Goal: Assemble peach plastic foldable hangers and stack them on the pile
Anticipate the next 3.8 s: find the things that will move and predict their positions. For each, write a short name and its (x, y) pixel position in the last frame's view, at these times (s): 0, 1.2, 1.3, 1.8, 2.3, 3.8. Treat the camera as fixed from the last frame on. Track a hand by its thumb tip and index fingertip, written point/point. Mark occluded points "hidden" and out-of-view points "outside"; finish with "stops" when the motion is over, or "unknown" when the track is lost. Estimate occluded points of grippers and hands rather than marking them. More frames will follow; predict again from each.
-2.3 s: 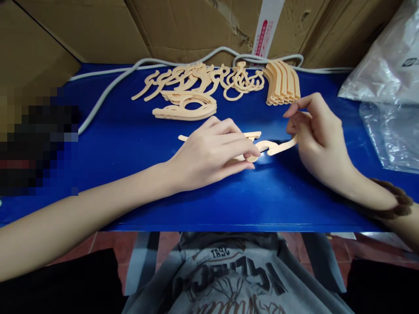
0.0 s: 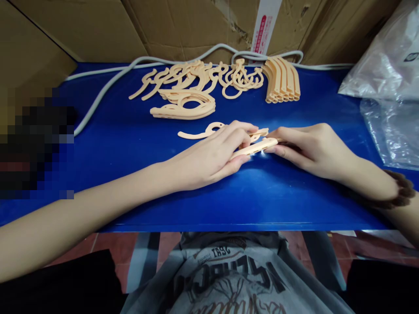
peach foldable hanger: (245, 147) (245, 142) (245, 143) (246, 143) (248, 145) (239, 167)
peach hooked hanger extension piece: (275, 140) (278, 137) (280, 137) (278, 140) (278, 142) (287, 194)
left hand: (248, 155)/(248, 155) (243, 153)/(253, 144) (243, 153)/(256, 144) (244, 155)/(252, 149) (245, 156)/(253, 149) (246, 166)/(247, 162)
right hand: (270, 150)/(265, 148) (263, 145)/(250, 146) (265, 146)/(252, 149) (266, 150)/(252, 147) (270, 148)/(257, 135) (260, 217)/(290, 186)

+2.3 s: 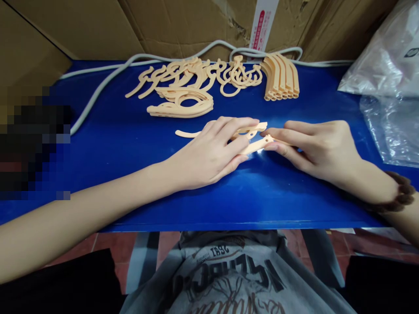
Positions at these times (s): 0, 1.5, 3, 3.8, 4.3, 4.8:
peach foldable hanger: (246, 143) (237, 166) (241, 164) (242, 162) (243, 161) (243, 159)
peach hooked hanger extension piece: (276, 140) (285, 192) (289, 197) hidden hidden hidden
left hand: (243, 155)/(252, 148) (244, 165)/(245, 160) (246, 148)/(252, 142) (248, 154)/(251, 148) (248, 156)/(253, 149) (249, 158)/(253, 149)
right hand: (268, 146)/(255, 133) (258, 216)/(289, 184) (264, 191)/(247, 175) (252, 189)/(242, 173) (254, 185)/(249, 171) (253, 179)/(246, 169)

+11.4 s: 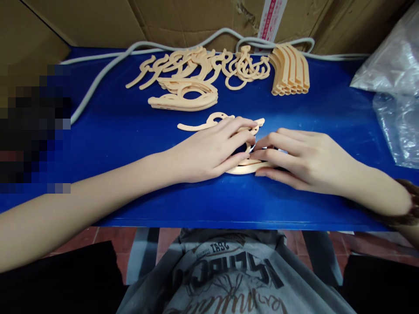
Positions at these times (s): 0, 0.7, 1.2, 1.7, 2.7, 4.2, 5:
left hand: (245, 154)/(252, 149) (246, 154)/(252, 150) (246, 154)/(252, 150) (246, 155)/(250, 151) (247, 155)/(251, 145) (226, 143)/(252, 145) (232, 144)/(252, 147)
right hand: (258, 170)/(251, 157) (257, 171)/(258, 164) (258, 168)/(256, 160) (259, 169)/(255, 161) (260, 168)/(256, 158) (263, 162)/(260, 157) (264, 159)/(257, 154)

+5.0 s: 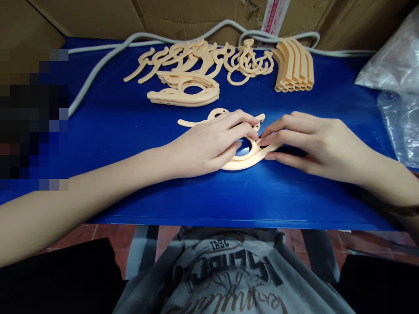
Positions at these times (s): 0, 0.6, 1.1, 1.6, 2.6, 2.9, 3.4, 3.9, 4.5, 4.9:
peach foldable hanger: (249, 148) (249, 149) (248, 149) (247, 150) (258, 149) (263, 147) (257, 152) (261, 142) (259, 142) (246, 109)
left hand: (234, 141)/(254, 145) (225, 138)/(254, 144) (226, 137)/(251, 142) (229, 136)/(248, 140) (232, 147)/(255, 140) (238, 151)/(253, 141) (248, 165)/(258, 136) (259, 164)/(263, 127) (247, 158)/(268, 127) (235, 132)/(247, 92)
right hand: (267, 157)/(259, 152) (270, 155)/(263, 151) (271, 156)/(266, 150) (271, 154)/(265, 149) (277, 134)/(263, 130) (275, 139)/(264, 131) (268, 161)/(255, 143) (278, 142)/(279, 138) (280, 142)/(286, 145) (285, 124)/(288, 142)

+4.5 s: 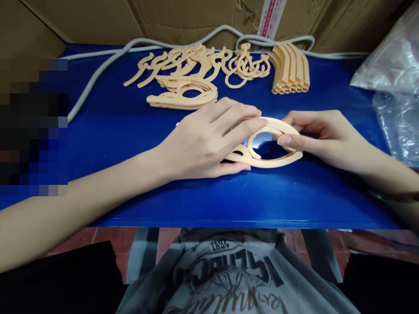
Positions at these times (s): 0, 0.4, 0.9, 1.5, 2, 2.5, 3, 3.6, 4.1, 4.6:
peach foldable hanger: (257, 143) (243, 112) (209, 98) (208, 98) (208, 106) (209, 101) (208, 100) (211, 102) stops
left hand: (245, 160)/(266, 129) (233, 134)/(244, 95) (210, 116)/(215, 83) (211, 116)/(212, 82) (212, 126)/(216, 90) (210, 118)/(213, 87) (211, 115)/(212, 86) (212, 117)/(227, 90) stops
right hand: (276, 144)/(283, 146) (280, 126)/(285, 143) (278, 131)/(271, 133) (276, 133)/(272, 135) (273, 135)/(270, 137) (272, 142)/(262, 142) (271, 144)/(261, 143) (271, 150)/(261, 148) stops

